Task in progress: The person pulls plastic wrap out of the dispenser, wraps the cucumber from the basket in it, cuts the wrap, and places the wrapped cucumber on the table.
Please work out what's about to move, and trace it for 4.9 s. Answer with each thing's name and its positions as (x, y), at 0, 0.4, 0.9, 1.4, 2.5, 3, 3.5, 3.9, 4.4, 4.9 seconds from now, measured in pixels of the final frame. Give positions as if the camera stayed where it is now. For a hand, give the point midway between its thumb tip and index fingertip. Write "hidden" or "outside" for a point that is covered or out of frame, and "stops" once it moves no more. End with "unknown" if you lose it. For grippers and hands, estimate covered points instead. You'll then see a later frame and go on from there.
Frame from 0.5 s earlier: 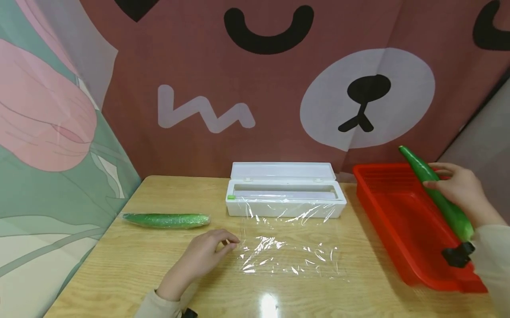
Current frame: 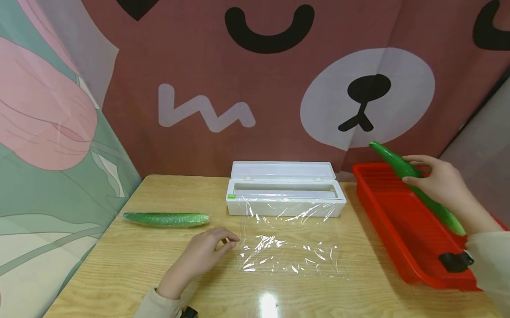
green cucumber: (419, 186) (395, 182) (367, 186) (333, 197) (294, 224) (286, 237) (286, 242) stops
right hand: (406, 168) (384, 171) (356, 178) (326, 193) (287, 223) (279, 238) (276, 243) stops

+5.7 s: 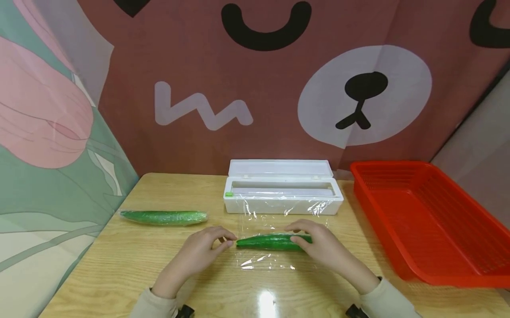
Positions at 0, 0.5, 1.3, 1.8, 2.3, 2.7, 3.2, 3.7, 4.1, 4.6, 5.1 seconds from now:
clear plastic wrap sheet: (283, 255) (283, 255) (283, 255) (283, 255) (286, 255) (286, 254) (287, 240) (286, 234) stops
left hand: (236, 243) (240, 248) (238, 263) (237, 272) (236, 271) (236, 268) (236, 258) (236, 246) (237, 236) stops
right hand: (289, 235) (313, 240) (337, 259) (339, 272) (341, 278) (340, 276) (343, 263) (344, 251) (342, 243) (338, 239) (337, 240)

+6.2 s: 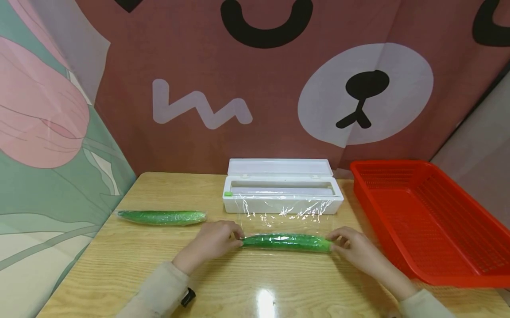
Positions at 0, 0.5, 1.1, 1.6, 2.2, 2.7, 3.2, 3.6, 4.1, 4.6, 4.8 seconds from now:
green cucumber: (286, 242) (285, 242) (286, 235) (286, 233) (285, 228) (284, 223) stops
clear plastic wrap sheet: (286, 231) (285, 230) (286, 225) (286, 223) (285, 220) (284, 217) stops
left hand: (245, 242) (247, 244) (246, 235) (246, 235) (244, 226) (245, 220) (246, 218) (245, 217) (243, 216) (238, 211) (232, 209)
right hand: (331, 245) (328, 247) (329, 238) (329, 238) (329, 228) (327, 221) (327, 221) (327, 222) (331, 218) (333, 214) (333, 209)

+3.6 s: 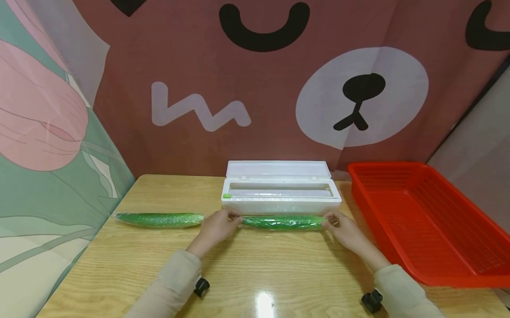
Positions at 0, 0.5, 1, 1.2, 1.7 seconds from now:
left hand: (244, 219) (241, 218) (237, 212) (231, 210) unknown
right hand: (326, 223) (329, 220) (331, 215) (331, 210) unknown

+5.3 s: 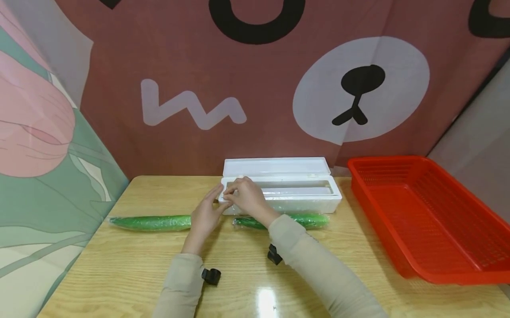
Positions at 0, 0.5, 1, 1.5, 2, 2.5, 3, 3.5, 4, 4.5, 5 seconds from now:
right hand: (225, 197) (226, 197) (229, 196) (234, 196) (239, 196) (244, 196) (254, 196) (263, 196) (270, 196) (272, 196) (275, 196)

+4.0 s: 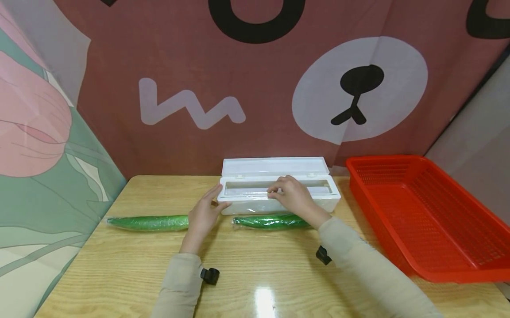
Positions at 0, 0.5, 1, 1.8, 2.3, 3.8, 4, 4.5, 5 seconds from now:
right hand: (269, 195) (272, 196) (274, 196) (276, 196) (279, 195) (303, 194) (303, 194) (308, 193) (316, 192)

